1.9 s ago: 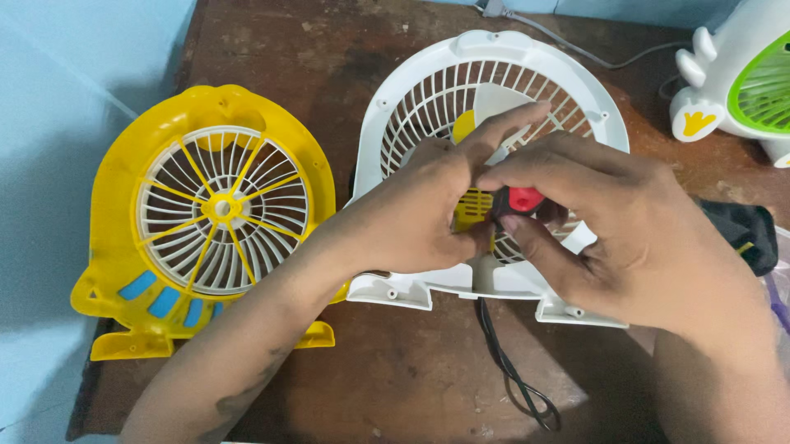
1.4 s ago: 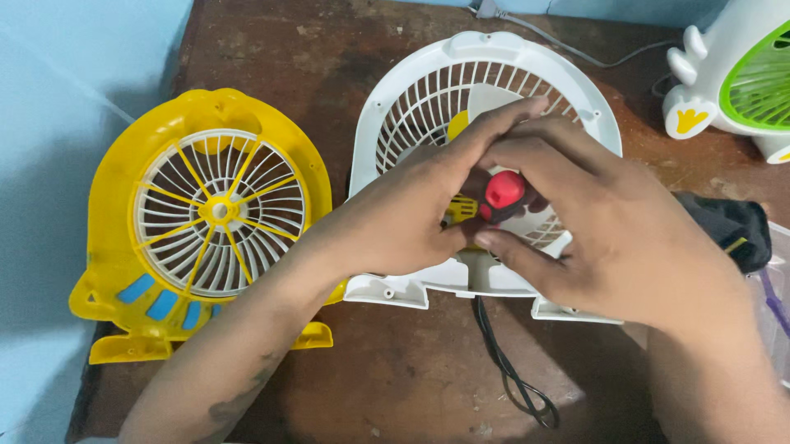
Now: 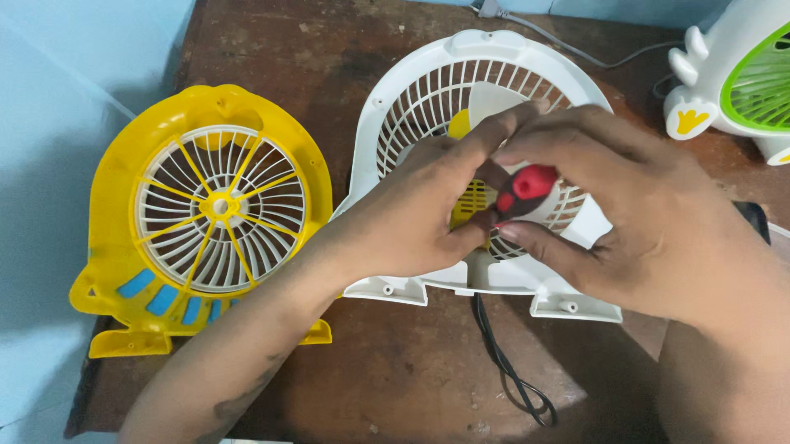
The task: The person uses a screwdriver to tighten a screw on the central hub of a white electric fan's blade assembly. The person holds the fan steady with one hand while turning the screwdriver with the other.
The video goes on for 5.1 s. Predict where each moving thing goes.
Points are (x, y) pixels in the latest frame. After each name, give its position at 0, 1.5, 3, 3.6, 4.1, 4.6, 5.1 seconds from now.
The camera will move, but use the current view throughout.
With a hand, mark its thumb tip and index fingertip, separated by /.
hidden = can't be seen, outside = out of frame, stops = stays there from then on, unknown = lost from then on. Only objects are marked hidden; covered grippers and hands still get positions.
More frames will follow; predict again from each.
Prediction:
red and black screwdriver: (521, 194) (518, 210) (519, 221) (513, 220) (512, 226) stops
translucent white fan blade assembly: (490, 148) (488, 156) (487, 159) (486, 160) (484, 158) (491, 161) (495, 166)
left hand: (491, 232)/(533, 99) (484, 290)/(486, 187) (455, 244)/(498, 189) (460, 241)/(501, 181) (460, 243)/(500, 184) (457, 232)/(513, 184) (477, 230)/(511, 188)
right hand: (513, 239)/(513, 168) (511, 237)/(525, 176) (546, 237)/(511, 200) (539, 247)/(507, 195) (514, 232)/(579, 227) (553, 249)/(500, 214) (551, 261)/(509, 228)

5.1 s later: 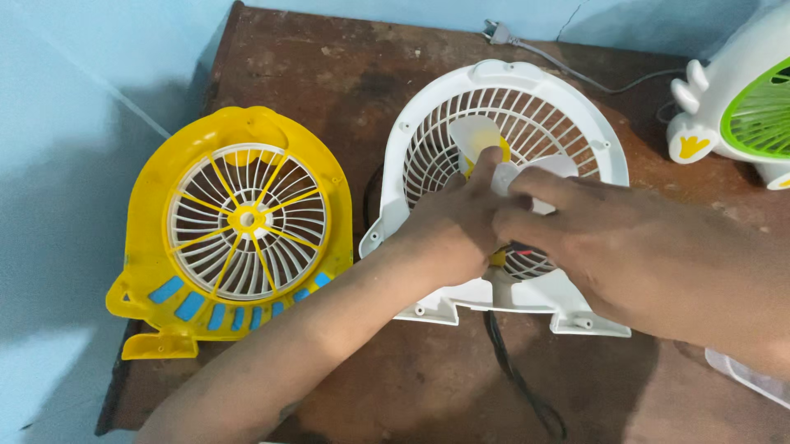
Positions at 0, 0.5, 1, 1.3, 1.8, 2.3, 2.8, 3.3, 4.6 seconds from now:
left hand: (487, 239)/(521, 199) (499, 232)/(528, 198) (492, 236)/(530, 200) (498, 234)/(529, 203) (496, 237)/(520, 198) (491, 236)/(515, 195) (491, 233)/(511, 202) (489, 233)/(535, 192) (488, 241)/(505, 202)
right hand: (560, 270)/(520, 238) (527, 236)/(574, 236) (541, 250)/(535, 224) (526, 245)/(540, 218) (523, 246)/(558, 228) (540, 259)/(524, 224) (559, 250)/(529, 210) (537, 249)/(574, 229) (520, 255)/(511, 222)

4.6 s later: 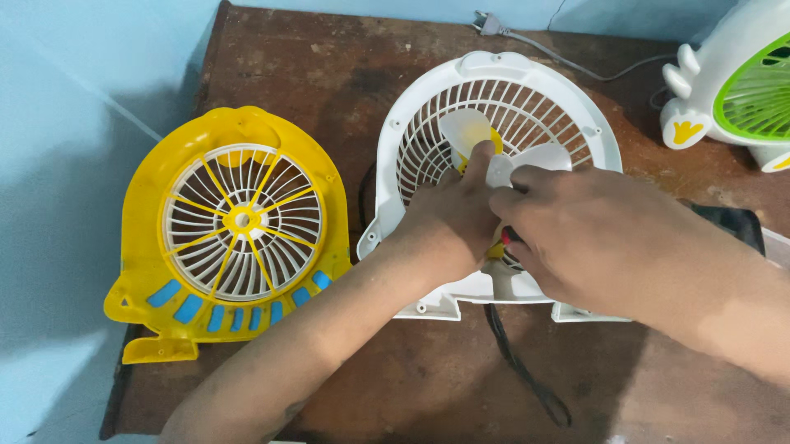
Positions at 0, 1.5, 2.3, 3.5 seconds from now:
red and black screwdriver: (510, 238) (532, 232) (530, 230) hidden
left hand: (486, 238)/(502, 197) (494, 227)/(524, 183) (462, 245)/(501, 180) (482, 311)/(464, 206)
right hand: (517, 250)/(507, 217) (551, 250)/(523, 222) (555, 239)/(509, 206) (516, 235)/(541, 209)

